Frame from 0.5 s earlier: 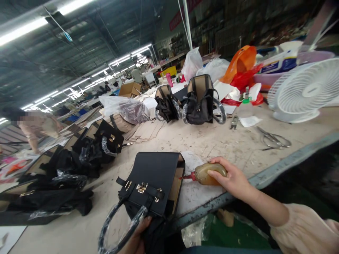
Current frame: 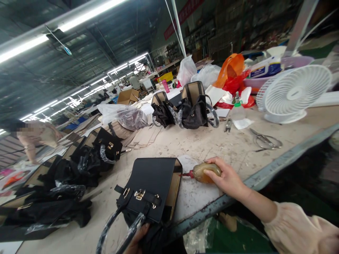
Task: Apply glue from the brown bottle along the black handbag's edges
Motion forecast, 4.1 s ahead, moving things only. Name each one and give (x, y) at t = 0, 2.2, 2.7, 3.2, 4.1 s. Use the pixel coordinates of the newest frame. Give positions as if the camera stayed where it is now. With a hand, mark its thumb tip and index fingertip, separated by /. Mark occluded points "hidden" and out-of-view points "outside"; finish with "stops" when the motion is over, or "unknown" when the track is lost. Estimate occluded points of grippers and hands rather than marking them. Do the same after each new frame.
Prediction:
brown glue bottle with red nozzle: (205, 173) (201, 172) stops
left hand: (156, 225)/(150, 212) (148, 223)/(144, 219) unknown
right hand: (206, 169)/(206, 164) (205, 175)/(200, 169) (205, 180)/(197, 178) (206, 176)/(200, 172) (204, 176)/(200, 171)

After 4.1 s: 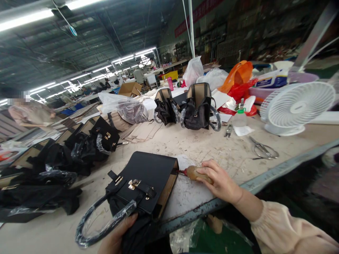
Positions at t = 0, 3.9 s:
brown glue bottle with red nozzle: (197, 174) (204, 166)
right hand: (201, 177)/(197, 172) (205, 167)/(204, 162)

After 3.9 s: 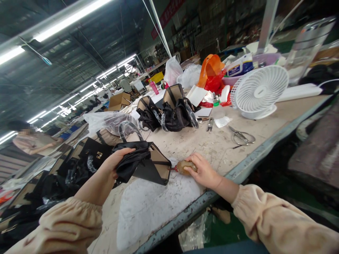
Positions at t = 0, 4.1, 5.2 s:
brown glue bottle with red nozzle: (185, 167) (182, 162) (180, 161)

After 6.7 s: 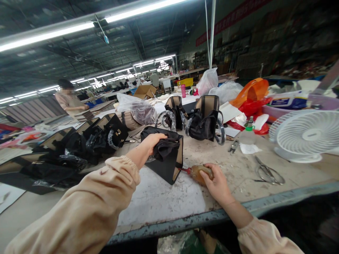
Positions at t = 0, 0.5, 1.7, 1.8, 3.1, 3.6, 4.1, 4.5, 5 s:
brown glue bottle with red nozzle: (200, 174) (201, 172) (200, 176) (200, 176) (204, 159) (207, 160) (208, 157) stops
right hand: (202, 172)/(204, 167) (203, 171)/(205, 167) (202, 173)/(204, 169) (202, 173)/(204, 169) (207, 159)/(210, 154) (209, 159)/(212, 155) (210, 157)/(213, 152) stops

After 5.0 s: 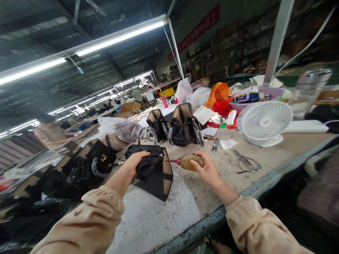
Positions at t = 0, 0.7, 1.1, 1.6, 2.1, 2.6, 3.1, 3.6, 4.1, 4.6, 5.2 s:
brown glue bottle with red nozzle: (191, 162) (191, 161) (190, 158) (191, 156) (192, 157) (191, 160) (191, 154) stops
right hand: (192, 160)/(194, 156) (193, 158)/(194, 154) (192, 156)/(193, 152) (194, 155)/(196, 150) (194, 155)/(195, 150) (191, 157)/(192, 153) (193, 152)/(194, 148) stops

